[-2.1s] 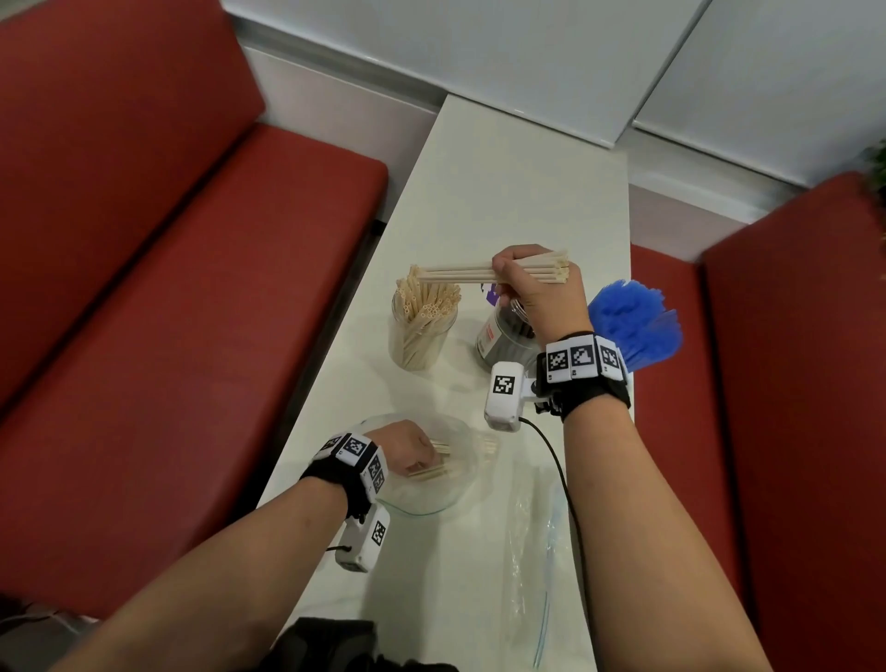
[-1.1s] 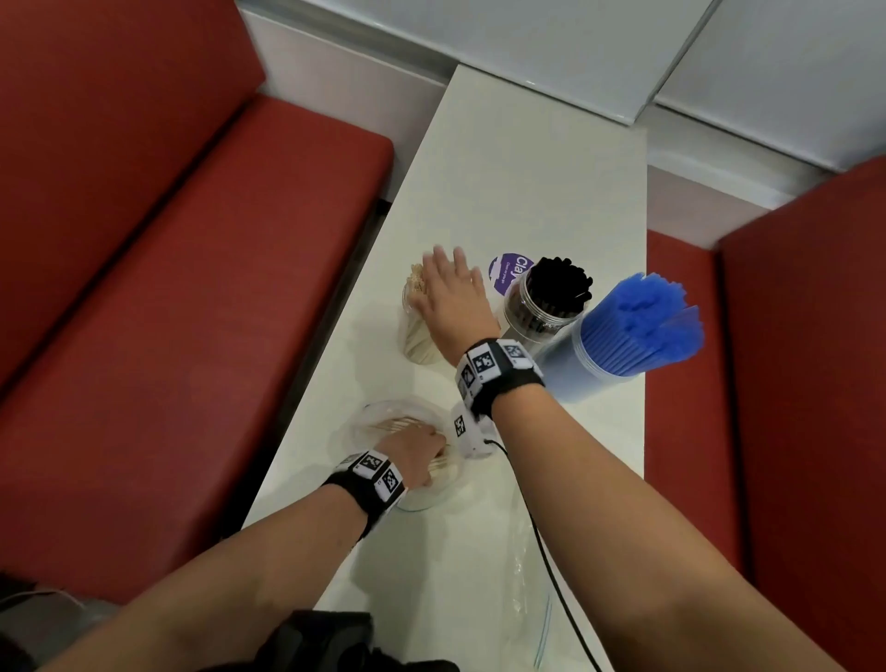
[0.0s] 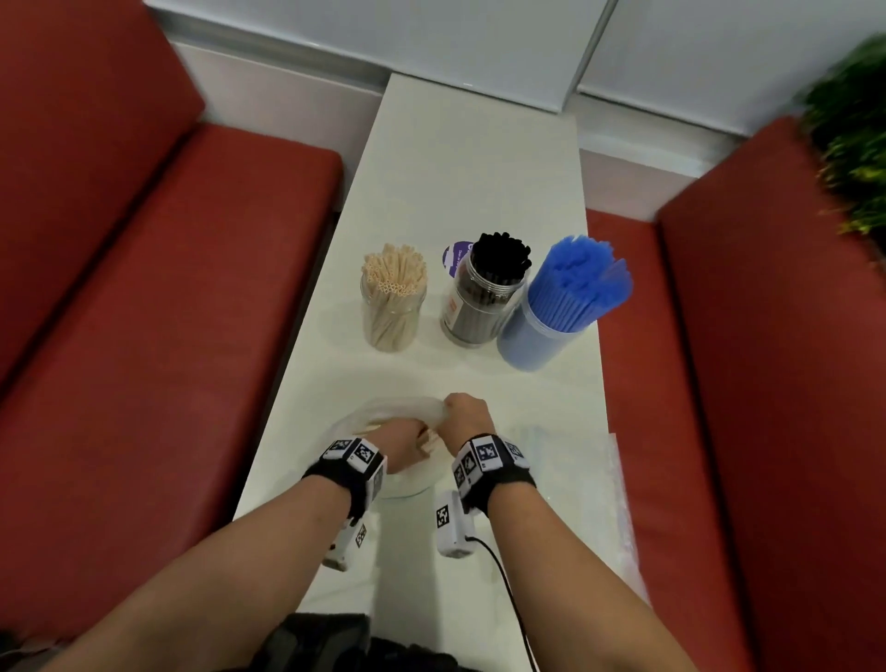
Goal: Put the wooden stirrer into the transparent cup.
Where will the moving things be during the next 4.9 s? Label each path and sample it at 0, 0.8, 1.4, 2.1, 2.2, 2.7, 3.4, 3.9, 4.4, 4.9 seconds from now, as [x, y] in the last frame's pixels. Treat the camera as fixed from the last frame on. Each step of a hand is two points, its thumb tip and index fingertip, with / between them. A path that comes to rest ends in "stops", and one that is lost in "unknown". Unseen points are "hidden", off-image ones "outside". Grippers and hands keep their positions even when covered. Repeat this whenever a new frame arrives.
clear zip plastic bag: [399, 443] [425, 451] [420, 471] [420, 471] [420, 471] [420, 471] [420, 471] [418, 460] [419, 464] [412, 460]
bundle of wooden stirrers: [426, 441] [442, 445] [450, 350] [451, 321] [463, 346] [429, 322] [438, 227] [416, 259] [368, 242] hidden
left hand: [423, 446]/[422, 446] [423, 465]/[419, 466] [465, 357]/[474, 348] [482, 372]/[452, 373] [490, 404]/[447, 403] [426, 356]/[421, 365] [422, 419]/[422, 433] [405, 458]/[412, 437] [397, 467]/[403, 431] [396, 464]/[403, 434]
right hand: [449, 418]/[448, 419] [488, 416]/[476, 409] [477, 390]/[472, 374] [475, 280]/[418, 282] [442, 274]/[436, 308] [385, 309]/[410, 329] [439, 224]/[430, 228] [404, 259]/[403, 268] [376, 212]/[369, 192] [358, 179]/[371, 152]

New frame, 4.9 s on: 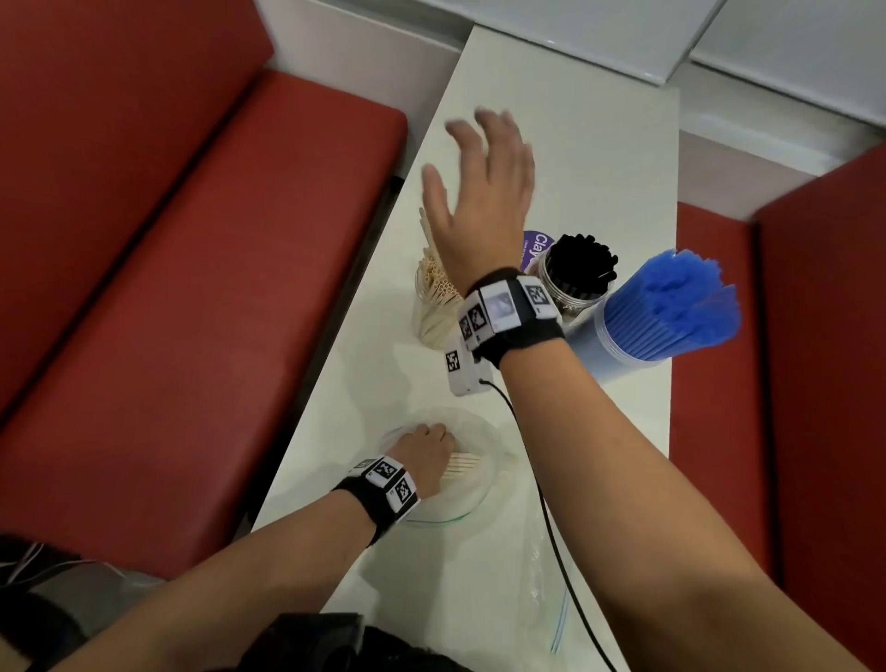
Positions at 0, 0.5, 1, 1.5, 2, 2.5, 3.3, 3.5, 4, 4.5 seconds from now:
clear zip plastic bag: [450, 471] [450, 470] [440, 471] [448, 485] [444, 508] [464, 505] [464, 505] [464, 505] [464, 505] [465, 474]
bundle of wooden stirrers: hidden hidden hidden [453, 452] [451, 443] [465, 366] [546, 370] [523, 356] [514, 279] [495, 269]
left hand: [432, 471]/[443, 439] [435, 462]/[442, 444] [440, 430]/[437, 427] [431, 443]/[436, 428] [429, 455]/[410, 448] [533, 359]/[480, 387] [558, 407]/[511, 440] [494, 330]/[485, 399] [452, 397]/[460, 418] [443, 454]/[446, 451]
right hand: [435, 167]/[453, 134] [428, 214]/[453, 177] [434, 352]/[419, 350] [466, 470]/[448, 426] [466, 465]/[462, 450] [586, 309]/[539, 293] [526, 307]/[523, 368] [516, 314]/[510, 356] [505, 275]/[510, 279] [493, 259]/[495, 282]

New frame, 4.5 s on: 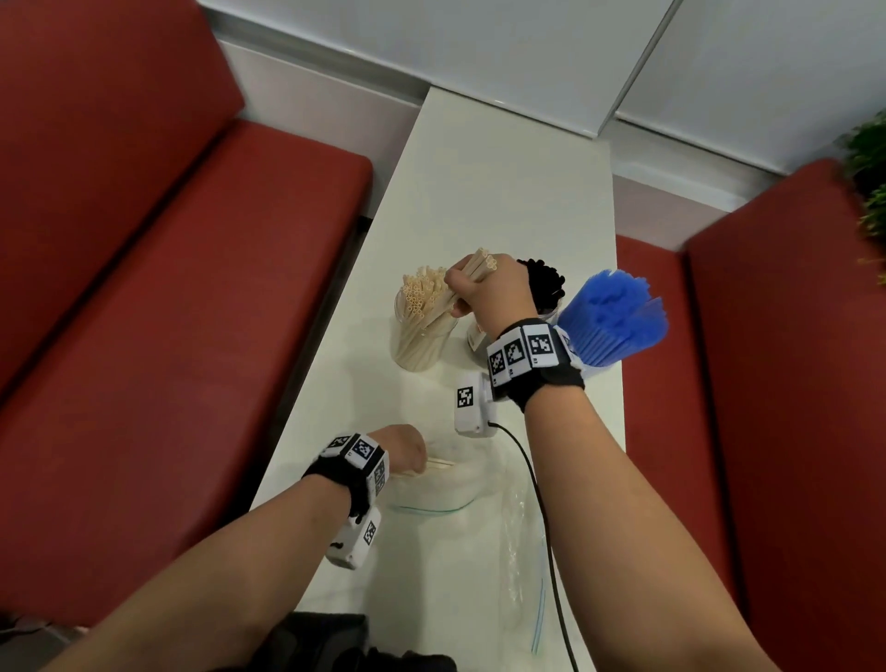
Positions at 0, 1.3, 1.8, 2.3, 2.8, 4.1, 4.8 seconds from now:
clear zip plastic bag: [440, 475] [421, 480] [435, 483] [438, 482] [433, 497] [423, 535] [440, 502]
bundle of wooden stirrers: hidden hidden hidden [441, 459] [445, 456] [438, 386] [481, 287]
left hand: [419, 464]/[421, 462] [417, 459]/[421, 448] [420, 463]/[414, 458] [414, 465]/[398, 455] [412, 473]/[394, 473] [421, 388]/[420, 408] [429, 487]/[429, 485]
right hand: [456, 279]/[459, 298] [433, 348]/[425, 349] [469, 442]/[464, 452] [488, 448]/[472, 434] [501, 470]/[480, 468] [418, 362]/[428, 385] [479, 283]/[482, 284]

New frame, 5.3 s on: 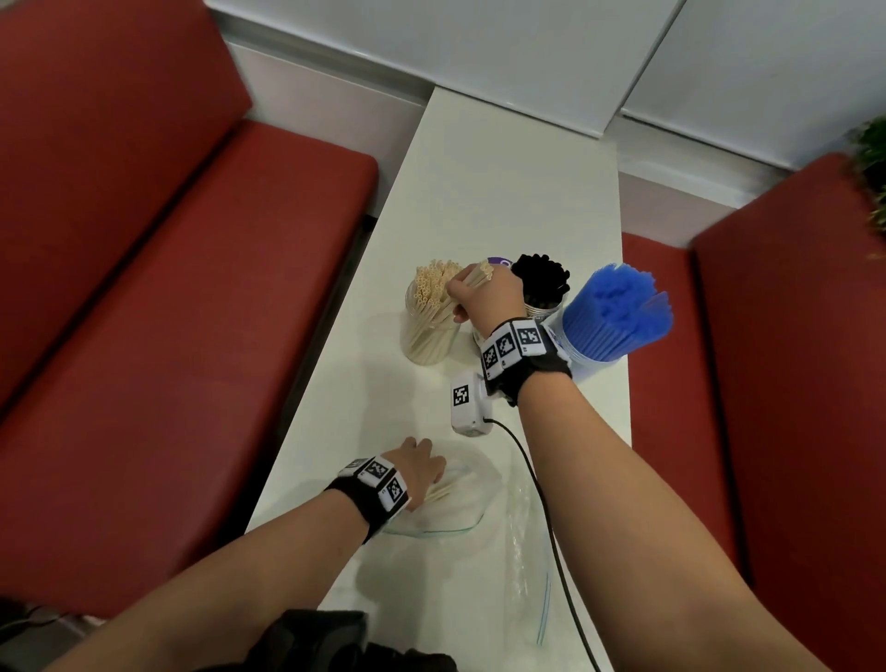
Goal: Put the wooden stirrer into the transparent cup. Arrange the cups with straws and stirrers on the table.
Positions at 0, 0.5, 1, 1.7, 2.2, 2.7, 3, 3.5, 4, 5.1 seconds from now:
clear zip plastic bag: [447, 489] [445, 483] [443, 490] [427, 492] [426, 490] [416, 509] [416, 509] [416, 488] [425, 499] [387, 460]
bundle of wooden stirrers: [440, 492] [437, 473] [440, 479] [436, 470] [427, 440] [456, 401] [471, 358] [488, 279] hidden hidden
left hand: [407, 488]/[429, 476] [417, 458]/[426, 458] [424, 478]/[427, 449] [417, 461]/[417, 462] [421, 462]/[422, 469] [467, 407]/[475, 415] [451, 414]/[453, 428] [413, 482]/[414, 477] [405, 496]/[409, 491] [423, 464]/[417, 465]
right hand: [459, 288]/[460, 293] [425, 256]/[451, 218] [418, 313]/[434, 262] [449, 475]/[447, 476] [460, 490]/[473, 445] [454, 381]/[447, 377] [465, 344]/[472, 352] [496, 251]/[497, 261] [447, 240]/[467, 219] [419, 344]/[410, 342]

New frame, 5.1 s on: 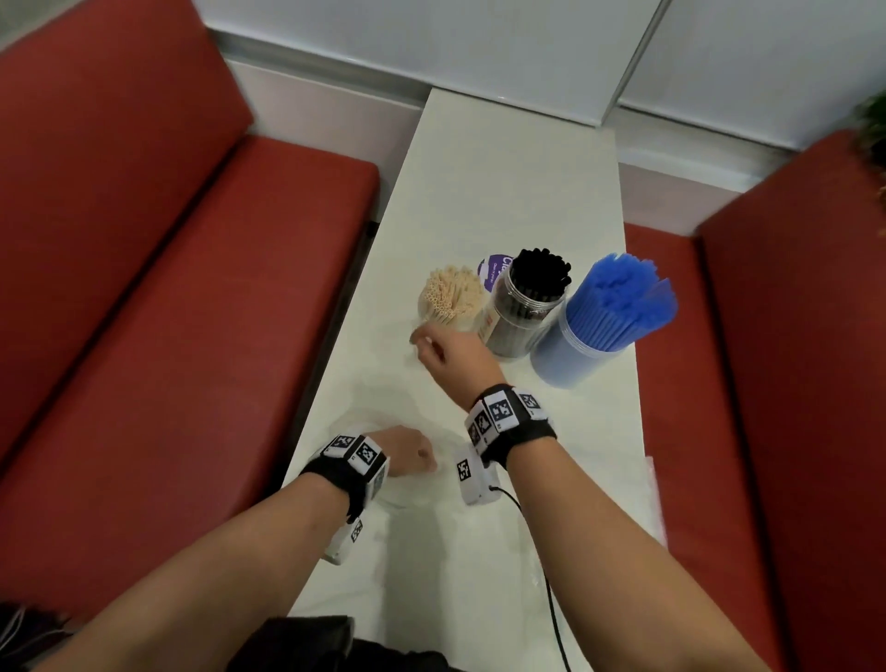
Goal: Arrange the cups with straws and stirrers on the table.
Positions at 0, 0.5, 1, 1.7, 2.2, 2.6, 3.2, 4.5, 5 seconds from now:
clear zip plastic bag: [399, 457] [434, 463] [506, 407] [589, 428] [594, 388] [617, 397] [560, 349] [588, 386] [605, 400]
left hand: [435, 461]/[429, 463] [463, 491]/[459, 459] [513, 356]/[488, 299] [522, 332]/[517, 347] [436, 277]/[452, 281] [562, 342]/[552, 351] [526, 320]/[466, 243] [493, 209]/[466, 269] [481, 232]/[470, 221]
right hand: [424, 342]/[415, 341] [462, 427]/[469, 439] [522, 377]/[542, 399] [654, 342]/[634, 361] [726, 340]/[695, 348] [717, 339]/[696, 337] [579, 331]/[575, 344] [728, 308]/[697, 320] [782, 332]/[750, 343]

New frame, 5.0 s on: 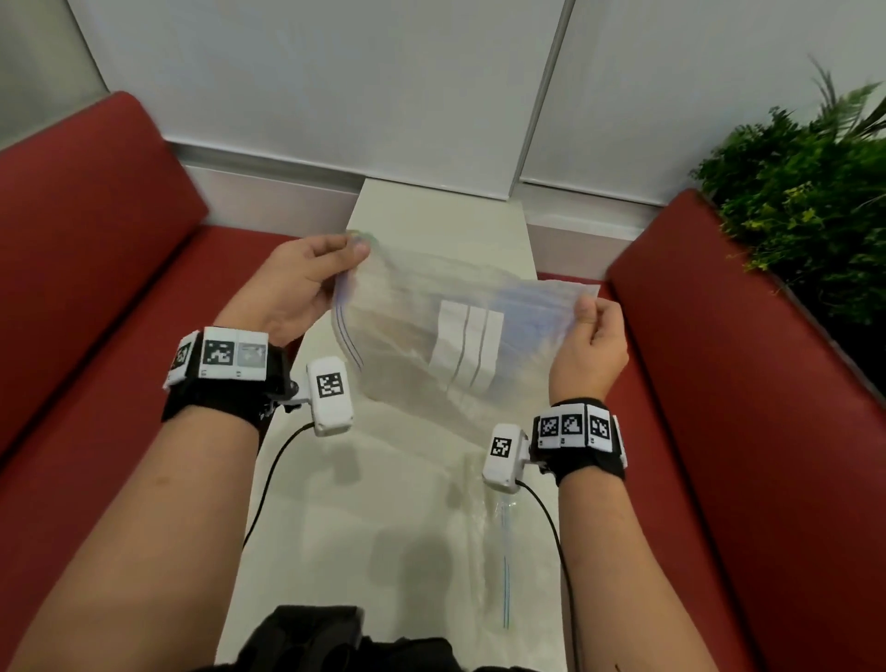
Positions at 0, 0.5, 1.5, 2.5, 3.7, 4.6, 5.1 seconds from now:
clear zip plastic bag: [457, 339] [426, 364] [477, 371] [470, 367] [454, 372] [449, 384] [511, 388]
left hand: [371, 246]/[370, 246] [414, 238]/[420, 259] [403, 305]/[401, 306] [394, 284]/[382, 296] [387, 323]/[400, 301] [399, 244]/[407, 227] [519, 363]/[490, 314]
right hand: [593, 300]/[578, 312] [490, 313]/[484, 312] [576, 296]/[557, 307] [570, 299]/[568, 332] [526, 377]/[523, 346] [468, 361]/[471, 362] [524, 366]/[532, 365]

